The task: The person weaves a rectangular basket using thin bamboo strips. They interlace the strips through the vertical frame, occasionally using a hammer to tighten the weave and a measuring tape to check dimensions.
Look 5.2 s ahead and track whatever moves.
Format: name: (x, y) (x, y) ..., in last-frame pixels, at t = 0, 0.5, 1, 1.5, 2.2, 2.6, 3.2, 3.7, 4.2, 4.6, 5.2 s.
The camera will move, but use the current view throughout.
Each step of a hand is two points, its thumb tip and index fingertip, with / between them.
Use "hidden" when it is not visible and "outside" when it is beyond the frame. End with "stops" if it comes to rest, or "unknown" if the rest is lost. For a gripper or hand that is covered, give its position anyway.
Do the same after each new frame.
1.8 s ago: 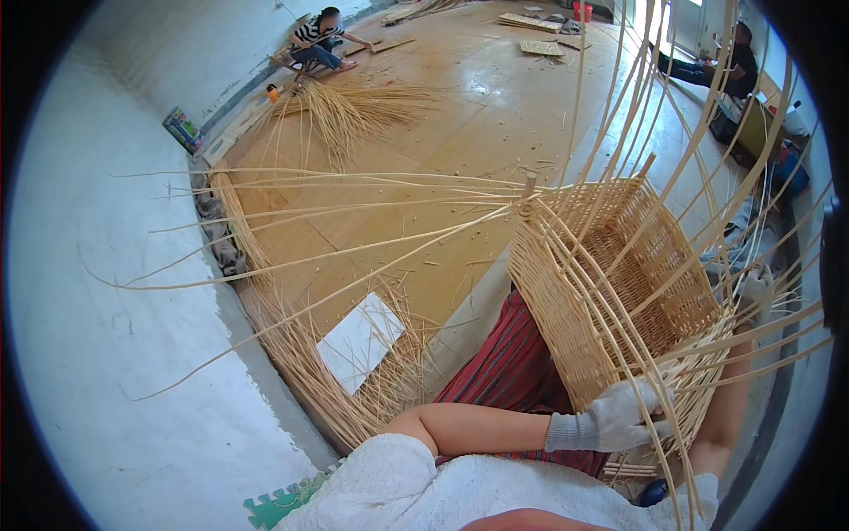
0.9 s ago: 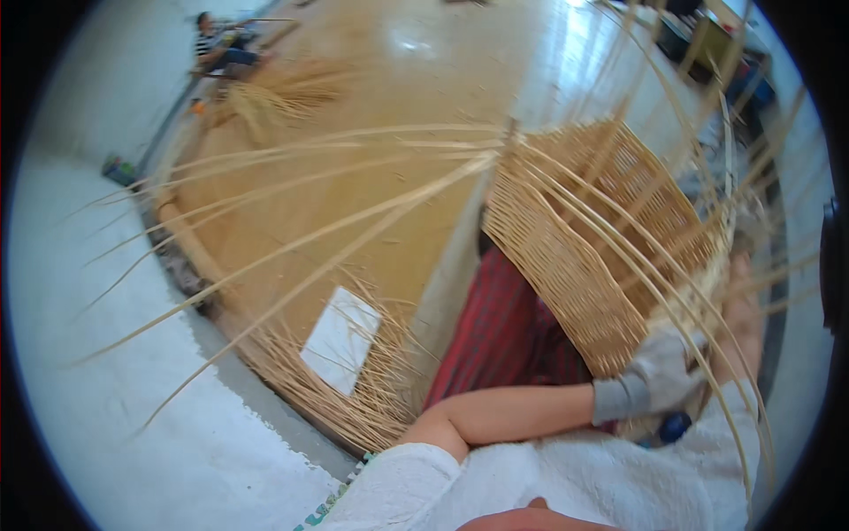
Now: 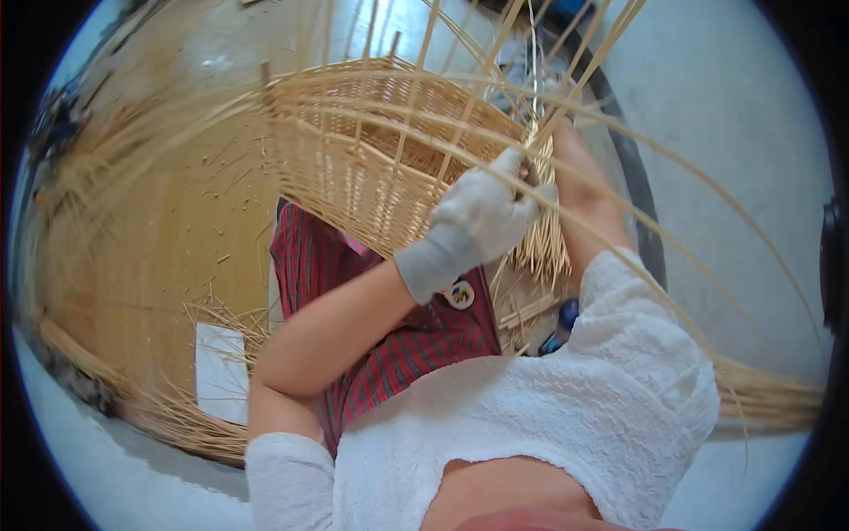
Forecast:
rectangular woven basket: (398, 153) (395, 140) (349, 176) (358, 171) (356, 176) (353, 171) (354, 166) (354, 166) (354, 166) (354, 166) (366, 141)
small white tape measure: (459, 293) (459, 293) (459, 293) (459, 293) (459, 293) (469, 303) (435, 139) (474, 92) (469, 96) (466, 95) (462, 215)
left hand: (535, 186)/(520, 179) (311, 27)/(314, 58) (213, 132)/(244, 152) (341, 147)/(341, 110) (350, 161)/(350, 125) (367, 242)/(368, 206) (305, 161)/(309, 167) (241, 134)/(241, 128) (238, 134)/(238, 129) (236, 132)/(237, 129) (248, 63)/(257, 76)
right hand: (542, 80)/(542, 79) (492, 17)/(488, 26) (405, 44)/(408, 53) (380, 139)/(396, 110) (382, 148)/(393, 119) (443, 318)/(448, 293) (426, 147)/(438, 132) (460, 94)/(475, 94) (457, 97)/(473, 94) (457, 95)/(467, 93) (426, 333)/(428, 311)

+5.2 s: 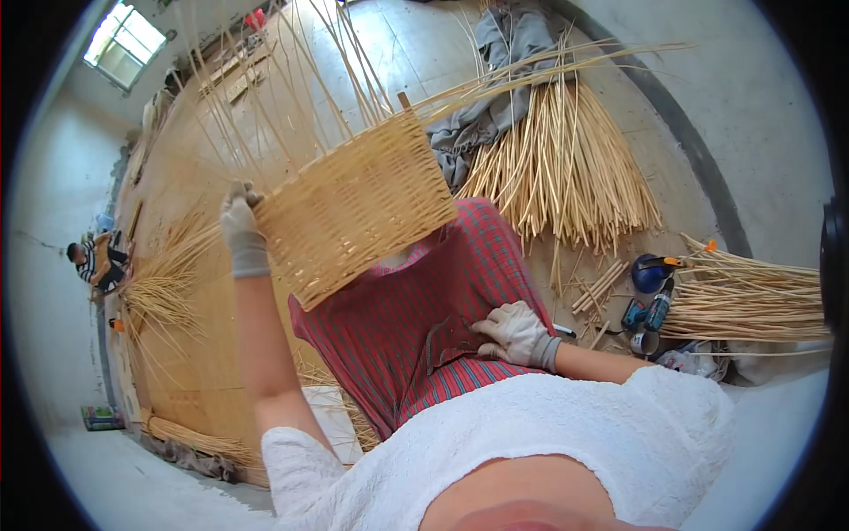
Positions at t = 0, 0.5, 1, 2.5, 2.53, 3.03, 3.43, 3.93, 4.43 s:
rectangular woven basket: (356, 206) (356, 237) (374, 207) (382, 218) (380, 215) (352, 230) (345, 231) (367, 250) (364, 254)
small white tape measure: (471, 230) (502, 342) stops
left hand: (234, 182)/(248, 187) (303, 180)/(323, 177) (493, 290)/(482, 299) (493, 282)/(474, 276) (493, 284)/(476, 279) (474, 266)/(446, 233) (449, 299)/(428, 252) (263, 322)/(264, 293) (318, 315)/(293, 304)
right hand: (480, 351)/(479, 329) (485, 295)/(476, 290) (486, 35)/(487, 30) (473, 42)/(468, 45) (475, 41)/(469, 44) (525, 142)/(512, 132) (432, 239)/(430, 217) (511, 221)/(495, 212) (436, 143)/(417, 167)

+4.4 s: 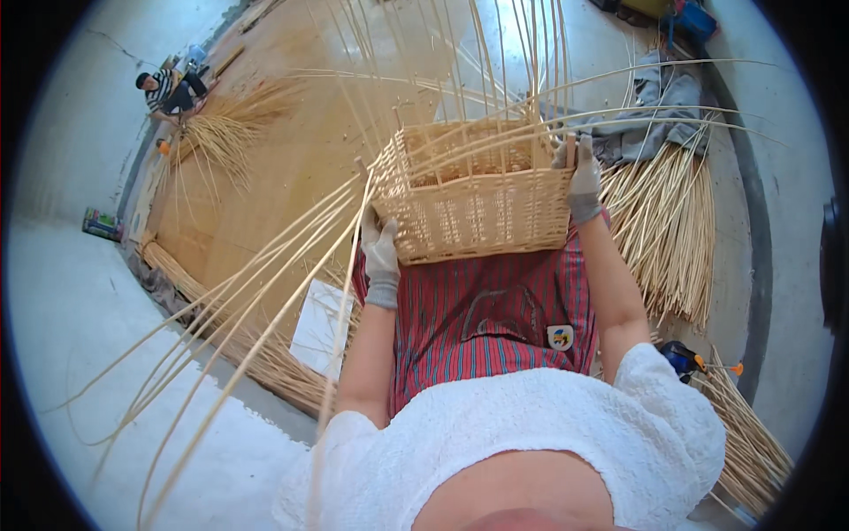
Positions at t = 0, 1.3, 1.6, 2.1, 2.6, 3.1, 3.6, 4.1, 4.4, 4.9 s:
left hand: (392, 223)/(373, 200) (409, 193)/(406, 192) (413, 197)/(410, 188) (382, 228)/(365, 197) (377, 230)/(367, 213) (433, 185)/(423, 182) (437, 184)/(425, 181) (445, 183)/(438, 181) (438, 187)/(432, 185) (441, 190)/(434, 182)
right hand: (588, 138)/(559, 147) (430, 190)/(461, 176) (432, 188)/(458, 175) (483, 134)/(492, 127) (507, 183)/(500, 182) (508, 168)/(511, 168) (502, 185)/(492, 198) (371, 86)/(370, 74) (381, 77)/(390, 76) (410, 219)/(414, 211)

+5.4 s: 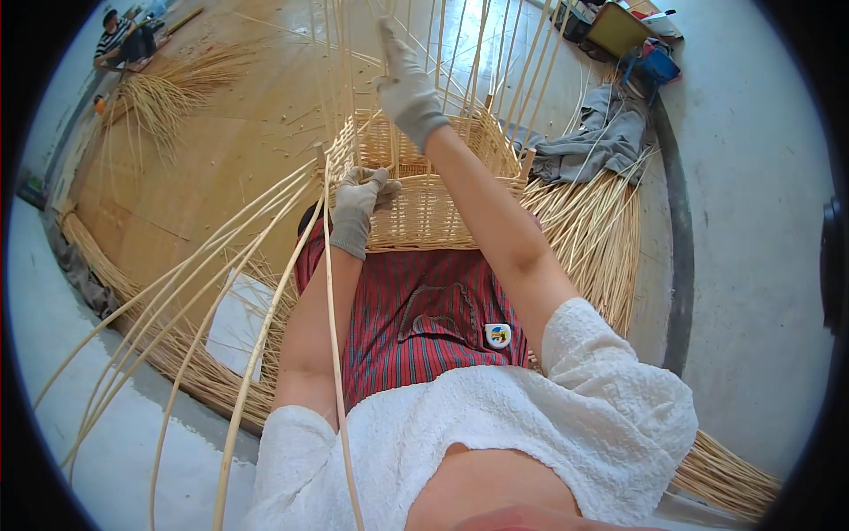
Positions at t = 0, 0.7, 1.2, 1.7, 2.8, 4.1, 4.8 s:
rectangular woven basket: (422, 186) (423, 185) (428, 183) (433, 182) (447, 181) (451, 182) (433, 182)
left hand: (383, 169)/(380, 175) (379, 168)/(377, 174) (434, 169)/(431, 165) (434, 164)/(427, 166) (500, 199)/(509, 177) (448, 142)/(447, 144) (454, 200)/(462, 166)
right hand: (379, 75)/(392, 24) (375, 99)/(417, 62) (508, 177)/(515, 167) (549, 179)/(546, 175) (563, 154)/(544, 162) (488, 176)/(506, 165) (484, 177)/(491, 158)

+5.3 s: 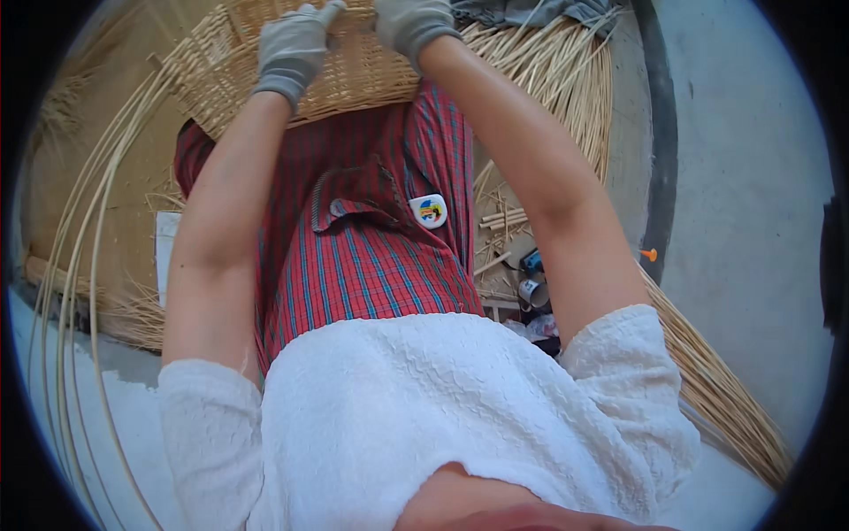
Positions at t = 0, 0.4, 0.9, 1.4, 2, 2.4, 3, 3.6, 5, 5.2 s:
rectangular woven basket: (312, 56) (307, 42) (294, 51) (295, 39) (295, 39) (285, 37) (300, 41) (310, 39) (302, 35) (297, 36)
left hand: (327, 32)/(339, 5) (271, 110)/(266, 78) (211, 127)/(196, 123) (190, 162)/(184, 145) (117, 131)/(127, 109) (228, 75)/(198, 70) (227, 64)/(196, 71) (216, 70)/(223, 74) (263, 3)/outside (342, 12)/(335, 17)
right hand: (388, 11)/(397, 14) (384, 46)/(386, 3) (389, 52)/outside (184, 291)/(162, 272) outside/(341, 12) (344, 15)/(341, 6) outside outside (461, 3)/outside outside

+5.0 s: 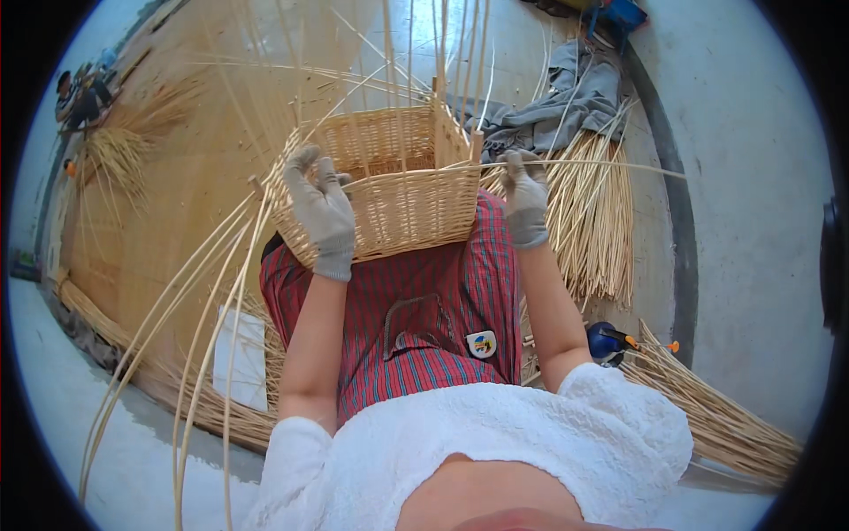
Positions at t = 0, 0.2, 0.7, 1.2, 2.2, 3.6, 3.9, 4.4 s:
left hand: (343, 148)/(335, 141) (407, 158)/(399, 158) (417, 161)/(405, 175) (357, 222)/(348, 195) (294, 233)/(269, 204) (330, 167)/(331, 187) (374, 160)/(372, 167) (387, 141)/(373, 148)
right hand: (505, 151)/(507, 144) (498, 119)/(517, 101) (459, 171)/(452, 163) (454, 159)/(454, 149) (239, 115)/(250, 90) (430, 166)/(423, 162) (467, 143)/(474, 134) (492, 142)/(488, 135)

